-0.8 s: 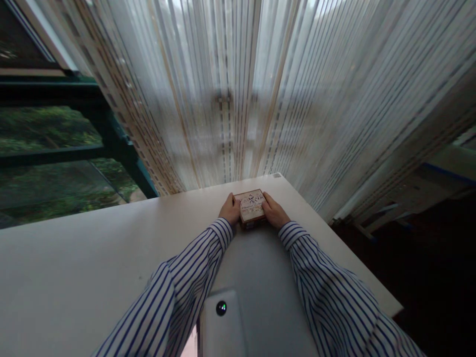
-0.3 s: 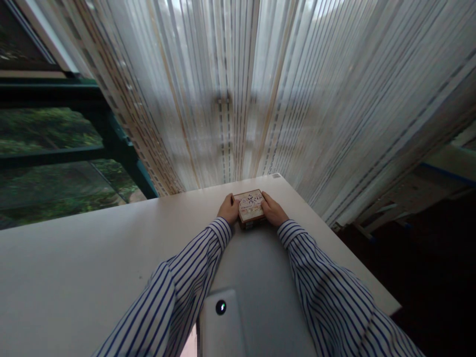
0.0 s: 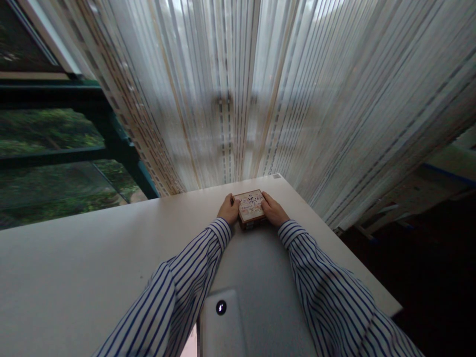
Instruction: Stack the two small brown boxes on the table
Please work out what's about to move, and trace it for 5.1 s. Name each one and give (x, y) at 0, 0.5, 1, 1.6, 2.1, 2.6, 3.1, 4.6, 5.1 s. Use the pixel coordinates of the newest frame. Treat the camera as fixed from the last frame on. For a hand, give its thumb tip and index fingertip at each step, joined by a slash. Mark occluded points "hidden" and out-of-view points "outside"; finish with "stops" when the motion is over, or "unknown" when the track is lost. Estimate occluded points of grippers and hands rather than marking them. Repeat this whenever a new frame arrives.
left hand: (238, 200)/(232, 194) (240, 208)/(242, 199) (241, 209)/(243, 200) (244, 211)/(244, 202) (244, 212)/(244, 203) (243, 215)/(247, 206) stops
right hand: (262, 200)/(262, 192) (261, 201)/(258, 190) (261, 202)/(259, 190) (267, 202)/(262, 193) (268, 202)/(265, 194) (269, 204)/(266, 196) stops

